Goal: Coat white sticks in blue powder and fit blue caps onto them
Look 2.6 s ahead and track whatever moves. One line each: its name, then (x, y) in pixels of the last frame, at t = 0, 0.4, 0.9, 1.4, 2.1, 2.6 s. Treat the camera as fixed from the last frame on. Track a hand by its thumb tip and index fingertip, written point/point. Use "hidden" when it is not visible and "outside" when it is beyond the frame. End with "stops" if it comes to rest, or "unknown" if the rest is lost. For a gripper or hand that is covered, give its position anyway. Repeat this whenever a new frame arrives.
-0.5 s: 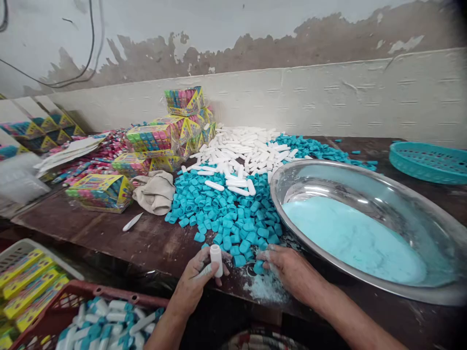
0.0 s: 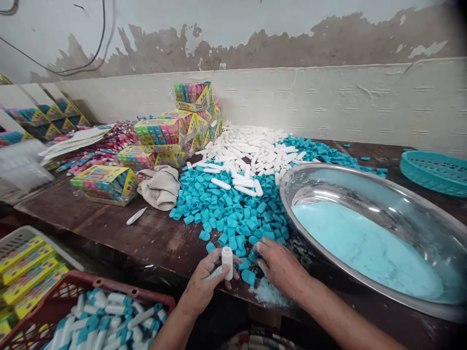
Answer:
white plastic stick tube: (227, 262) (226, 263) (239, 273) (248, 273) (220, 263) (229, 271)
blue cap: hidden hidden (255, 262) (261, 270) (232, 253) (241, 262)
blue cap: (249, 278) (249, 278) (249, 278) (249, 278) (247, 274) (264, 263)
left hand: (231, 264)/(239, 260) (230, 264)/(238, 262) (243, 277)/(243, 285) (247, 277)/(243, 272) (230, 268)/(225, 264) (242, 278)/(233, 283)
right hand: (259, 260)/(255, 254) (260, 262)/(252, 249) (259, 262)/(261, 269) (261, 273)/(267, 271) (252, 277)/(252, 277) (263, 264)/(263, 260)

